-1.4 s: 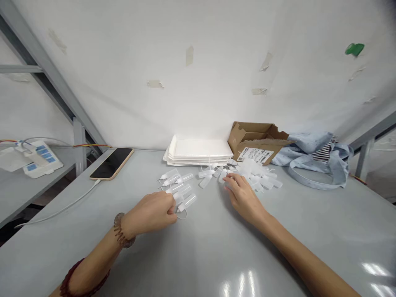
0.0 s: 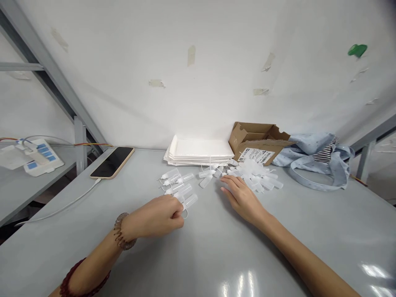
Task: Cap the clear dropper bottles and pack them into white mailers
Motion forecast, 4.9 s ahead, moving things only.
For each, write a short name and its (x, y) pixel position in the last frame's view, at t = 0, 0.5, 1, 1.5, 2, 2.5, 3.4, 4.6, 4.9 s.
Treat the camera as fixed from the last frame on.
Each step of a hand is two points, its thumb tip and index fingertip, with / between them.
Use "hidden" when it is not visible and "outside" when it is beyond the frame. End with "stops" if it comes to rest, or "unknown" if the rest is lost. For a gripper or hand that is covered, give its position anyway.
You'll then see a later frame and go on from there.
clear dropper bottle: (224, 177) (235, 180) (219, 194) (218, 197) (218, 195) (218, 196) (218, 196) (217, 198) (217, 200)
left hand: (173, 221)/(167, 215) (192, 205)/(186, 215) (192, 192)/(192, 176) (196, 195)/(197, 202) (201, 207)/(202, 215) stops
right hand: (225, 188)/(218, 182) (236, 182)/(231, 178) (225, 192)/(220, 189) (224, 193)/(220, 191) (225, 193)/(220, 190) (225, 193)/(221, 190) (225, 193)/(222, 191) (223, 196)/(220, 194) (222, 201)/(221, 196)

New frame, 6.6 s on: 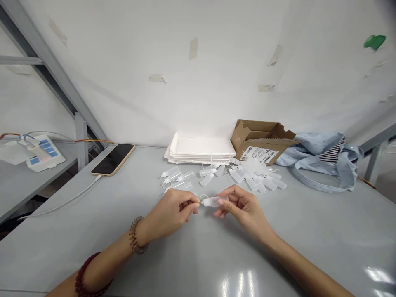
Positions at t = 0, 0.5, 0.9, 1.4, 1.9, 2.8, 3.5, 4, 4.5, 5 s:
clear dropper bottle: (215, 202) (210, 201) (184, 173) (182, 180) (187, 177) stops
clear dropper bottle: (207, 179) (207, 179) (207, 179) (207, 179) (213, 180) (217, 187) (209, 202) stops
left hand: (197, 205)/(198, 214) (195, 200)/(196, 208) (174, 176)/(174, 182) (173, 187)/(166, 197) unknown
right hand: (218, 201)/(219, 201) (216, 199)/(217, 199) (221, 193)/(215, 187) (212, 198)/(205, 185) (223, 193)/(207, 185) (221, 190)/(221, 192) (215, 206)/(211, 204) (219, 199)/(217, 201) stops

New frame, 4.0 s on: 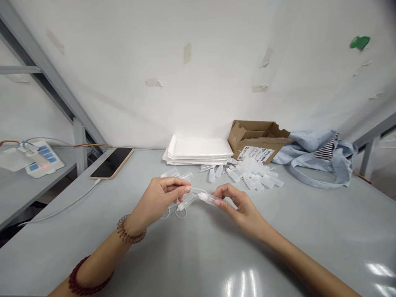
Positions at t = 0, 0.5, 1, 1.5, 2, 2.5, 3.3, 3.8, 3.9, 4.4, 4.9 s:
clear dropper bottle: (209, 199) (208, 200) (207, 201) (208, 204) stops
left hand: (192, 187)/(192, 189) (194, 193)/(196, 195) (195, 194)/(196, 197) (196, 196)/(196, 200) (196, 199)/(197, 203) (197, 198)/(195, 204) (198, 199)/(194, 206) (200, 200)/(195, 207) (201, 201)/(195, 208) (199, 202)/(199, 202) (194, 192)/(194, 200)
right hand: (216, 199)/(214, 201) (215, 200)/(214, 202) (215, 201)/(215, 204) (214, 206)/(215, 208) (214, 207)/(217, 211) (213, 209)/(216, 213) (215, 208)/(217, 213) (214, 207)/(217, 213) (214, 208)/(217, 213) (212, 206)/(216, 211) (213, 204)/(216, 209)

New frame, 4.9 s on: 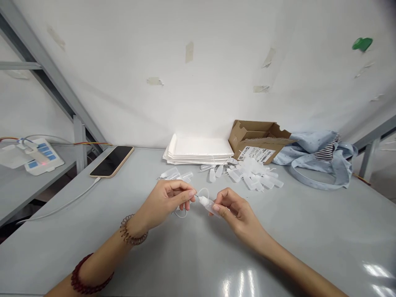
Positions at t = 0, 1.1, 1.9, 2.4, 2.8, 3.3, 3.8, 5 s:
clear dropper bottle: (209, 205) (192, 180) (178, 177) hidden hidden hidden hidden hidden
clear dropper bottle: (212, 175) hidden (213, 176) (222, 186) (210, 208) (212, 208) (216, 201) (220, 195)
left hand: (195, 191)/(195, 200) (176, 184)/(173, 194) (166, 175)/(161, 182) (177, 175)/(177, 179) (190, 185)/(193, 181) (194, 190)/(193, 192) (191, 188)/(196, 186) (191, 185)/(191, 186)
right hand: (214, 204)/(217, 208) (216, 197)/(212, 189) (210, 189)/(204, 181) (222, 190)/(214, 192) (216, 212)/(215, 214) (218, 211)/(219, 213) (221, 201)/(224, 202) (225, 190)/(224, 194)

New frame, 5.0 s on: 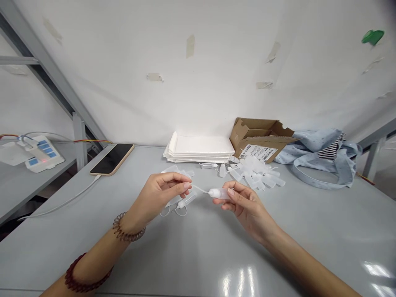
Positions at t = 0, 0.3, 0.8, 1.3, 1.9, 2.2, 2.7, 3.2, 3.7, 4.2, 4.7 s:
clear dropper bottle: (221, 194) (223, 192) (214, 198) (213, 198) (212, 201) (212, 201) (214, 204) (212, 206) (196, 194) (191, 199) (195, 187)
left hand: (191, 183)/(191, 185) (193, 186)/(193, 191) (195, 189)/(192, 201) (195, 188)/(194, 201) (197, 190)/(193, 201) (198, 192)/(194, 203) (200, 196)/(197, 206) (201, 200)/(198, 209) (185, 196)/(178, 207) (178, 185)/(170, 197) (178, 178)/(173, 190)
right hand: (226, 189)/(224, 193) (229, 187)/(225, 194) (221, 196)/(221, 200) (219, 197)/(221, 202) (215, 202)/(217, 202) (213, 204)/(211, 204) (212, 206)/(212, 207) (211, 208)/(210, 206) (220, 190)/(217, 182) (213, 172)/(208, 164) (215, 171)/(207, 171)

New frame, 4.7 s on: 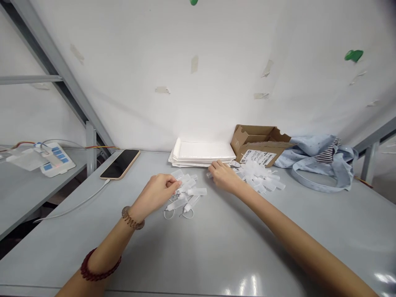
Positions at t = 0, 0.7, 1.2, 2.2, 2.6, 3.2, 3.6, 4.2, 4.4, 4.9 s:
clear dropper bottle: (212, 172) (223, 183) (216, 191) (213, 196) (214, 196) (214, 196) (214, 196) (214, 196) (214, 196) (217, 198)
left hand: (183, 182)/(178, 192) (202, 192)/(203, 188) (208, 203)/(208, 213) (197, 186)/(196, 199) (199, 187)/(198, 199) (199, 188)/(198, 200) (198, 188)/(197, 202) (199, 189)/(197, 201) (200, 191)/(198, 202) (201, 195)/(200, 206)
right hand: (218, 175)/(210, 175) (224, 186)/(228, 183) (219, 194)/(222, 193) (215, 201)/(214, 195) (215, 199)/(215, 196) (216, 198)/(215, 196) (217, 198)/(215, 196) (217, 198)/(215, 197) (216, 198)/(216, 198) (214, 199)/(213, 200)

